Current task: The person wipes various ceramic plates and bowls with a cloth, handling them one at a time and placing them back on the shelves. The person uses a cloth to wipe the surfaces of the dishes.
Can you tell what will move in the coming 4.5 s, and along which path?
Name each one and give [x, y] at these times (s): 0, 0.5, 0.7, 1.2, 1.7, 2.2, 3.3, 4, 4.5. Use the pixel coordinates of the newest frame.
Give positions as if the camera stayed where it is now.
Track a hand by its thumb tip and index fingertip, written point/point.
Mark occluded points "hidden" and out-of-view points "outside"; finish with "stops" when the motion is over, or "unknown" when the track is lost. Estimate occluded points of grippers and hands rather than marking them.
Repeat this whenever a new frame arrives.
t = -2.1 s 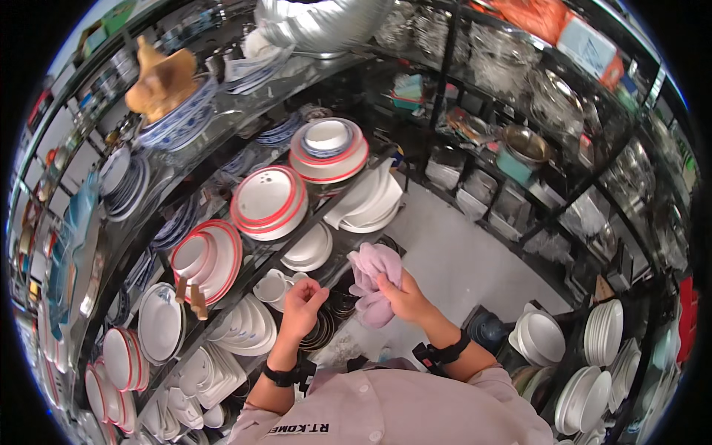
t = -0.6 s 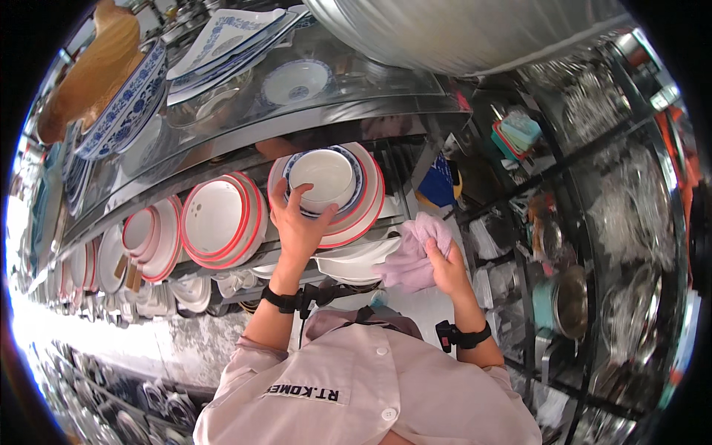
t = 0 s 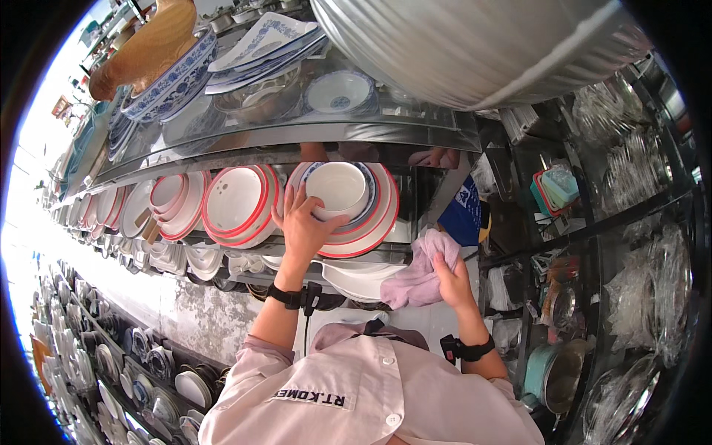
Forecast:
pink cloth: [421, 271] [439, 273] [439, 271] [414, 258] [330, 327] [279, 378] [315, 367] [226, 379] [218, 383]
small white bowl: [336, 190] [335, 184] [337, 189] [359, 272] [278, 338] [253, 382] [287, 374] [220, 394] [187, 377]
left hand: [342, 221]/[321, 206] [344, 209]/[321, 196] [340, 215]/[318, 205] [352, 322]/[329, 292] [254, 360]/[253, 336] [234, 391]/[225, 358] [244, 386]/[232, 340] [202, 409]/[184, 368] [183, 402]/[155, 376]
right hand: [436, 254]/[433, 238] [457, 255]/[452, 242] [456, 253]/[451, 241] [411, 269]/[394, 245] [326, 341]/[310, 308] [266, 398]/[256, 334] [299, 375]/[281, 329] [217, 394]/[208, 356] [191, 373]/[181, 342]

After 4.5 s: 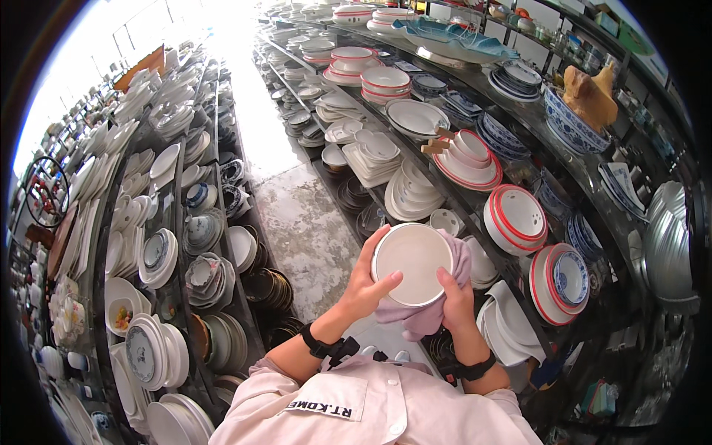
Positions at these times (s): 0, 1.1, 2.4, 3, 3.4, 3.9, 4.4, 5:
pink cloth: [443, 300] [438, 293] [462, 277] [411, 275] [408, 294] [417, 294] [441, 289] [438, 304]
small white bowl: [413, 265] [403, 273] [404, 273] [405, 256] [413, 246] [429, 259] [431, 270] [438, 283]
left hand: [400, 277]/[387, 226] [395, 256]/[394, 232] [393, 256]/[394, 248] [405, 260]/[399, 242] [411, 252]/[395, 225] [421, 261]/[415, 236] [431, 275]/[429, 255] [431, 287]/[434, 265]
right hand: [439, 270]/[445, 241] [446, 281]/[431, 258] [444, 288]/[451, 270] [392, 300]/[402, 284] [438, 255]/[408, 256] [411, 294]/[404, 280] [432, 316]/[426, 298] [433, 330]/[429, 322]

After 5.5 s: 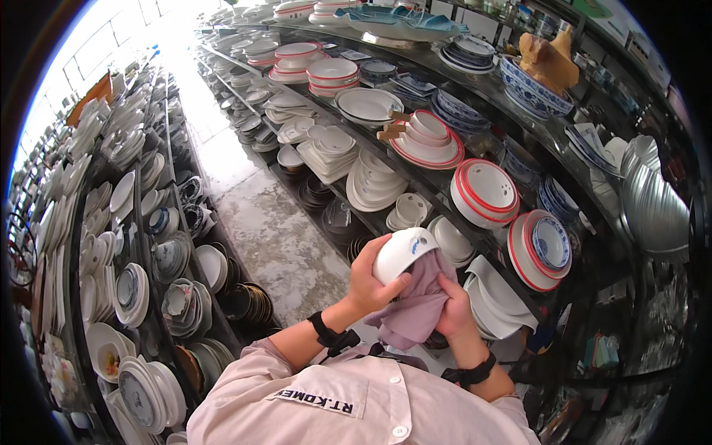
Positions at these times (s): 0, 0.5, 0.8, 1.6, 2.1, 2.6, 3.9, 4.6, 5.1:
pink cloth: [416, 300] [415, 308] [408, 320] [408, 301] [425, 298] [459, 300] [487, 223] [490, 219] [486, 231]
small white bowl: [405, 257] [422, 260] [434, 265] [416, 253] [395, 256] [443, 250] [496, 178] stops
left hand: [408, 277]/[390, 237] [422, 289]/[409, 237] [435, 289]/[428, 236] [422, 270]/[406, 230] [382, 237]/[383, 224] [422, 225]/[434, 225] [480, 199]/[480, 171] [478, 192]/[475, 174] [481, 199]/[478, 181]
right hand: [437, 276]/[421, 261] [428, 292]/[417, 261] [417, 312]/[410, 283] [412, 285]/[414, 266] [448, 272]/[446, 254] [484, 264]/[465, 250] [509, 200]/[510, 206] [511, 199]/[516, 208] [494, 218]/[513, 213]

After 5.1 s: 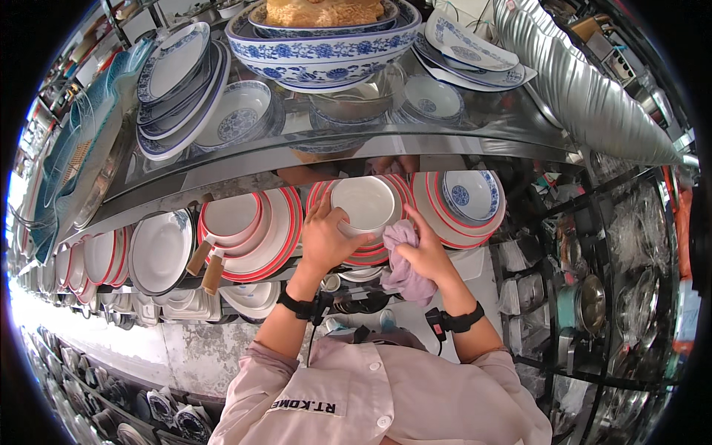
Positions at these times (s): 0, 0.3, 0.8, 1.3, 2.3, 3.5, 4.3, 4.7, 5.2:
pink cloth: [405, 265] [397, 269] [398, 263] [396, 264] [488, 238] [500, 239] [510, 321] [422, 364] [407, 441]
blue-and-white patterned bowl: [469, 195] [469, 195] [469, 195] [469, 195] [461, 188] [482, 193] [481, 362] [405, 412] outside
left hand: [367, 237]/[344, 219] [368, 237]/[346, 220] [367, 233]/[348, 218] [366, 235]/[350, 208] [456, 224]/[447, 198] [486, 232]/[466, 219] [468, 400]/[453, 393] outside outside
right hand: [400, 244]/[409, 206] [392, 245]/[397, 209] [388, 241]/[391, 206] [385, 244]/[391, 208] [488, 213]/[494, 189] [516, 212]/[512, 198] [538, 338]/[487, 301] [441, 371]/[394, 356] outside/[387, 439]

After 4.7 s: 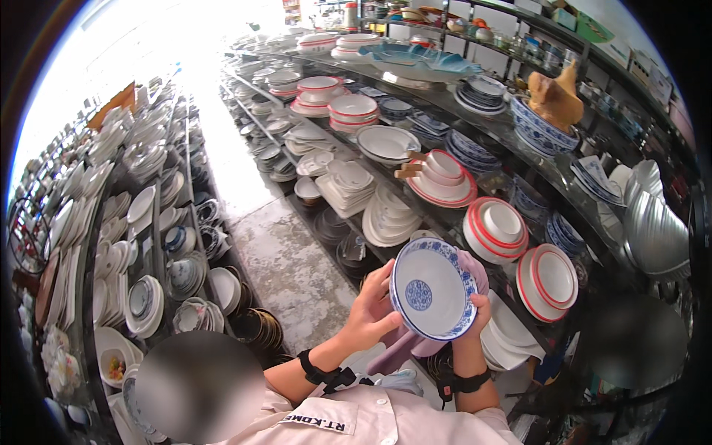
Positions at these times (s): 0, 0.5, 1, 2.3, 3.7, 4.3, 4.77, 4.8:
pink cloth: [467, 287] [434, 271] [438, 279] [436, 289] [422, 353] [375, 291] [370, 335] [369, 339]
blue-and-white patterned bowl: [433, 289] [379, 309] [393, 312] [377, 299] [378, 304] [362, 308] [362, 302] [361, 302]
left hand: [400, 322]/[389, 259] [338, 331]/[355, 276] [350, 287]/[363, 265] [349, 321]/[352, 257] [329, 319]/[348, 256] [344, 314]/[356, 264] [350, 306]/[350, 270] [351, 305]/[350, 270]
right hand: [474, 299]/[457, 269] [438, 303]/[413, 274] [442, 300]/[419, 263] [421, 311]/[423, 270] [424, 285]/[408, 276] [376, 319]/[377, 291] [360, 336]/[362, 334] [361, 331]/[361, 335]

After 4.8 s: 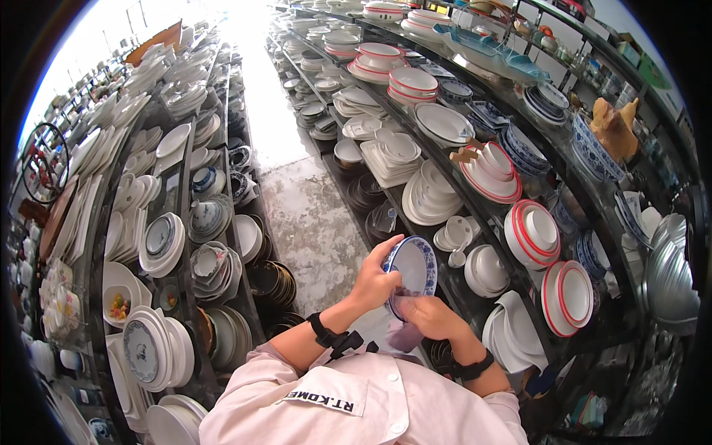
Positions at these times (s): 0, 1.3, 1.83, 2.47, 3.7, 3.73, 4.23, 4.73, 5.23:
pink cloth: [406, 314] [389, 290] [426, 263] [397, 314] [457, 309] [459, 310] [492, 297] [540, 273] [535, 267]
blue-and-white patterned bowl: [409, 275] [407, 249] [404, 299] [404, 287] [407, 249] [412, 249] [491, 240] [539, 229] [546, 231]
left hand: [398, 276]/[401, 240] [379, 255]/[379, 213] [386, 275]/[409, 250] [386, 273]/[403, 247] [375, 249]/[385, 209] [379, 248]/[390, 209] [471, 232]/[476, 204] [532, 219]/[525, 201] [535, 214]/[536, 204]
right hand: [402, 304]/[397, 308] [394, 308]/[392, 295] [416, 293]/[404, 281] [406, 327]/[395, 325] [474, 282]/[473, 269] [470, 283]/[470, 268] [503, 274]/[509, 256] [550, 255]/[551, 247] [556, 249]/[560, 248]

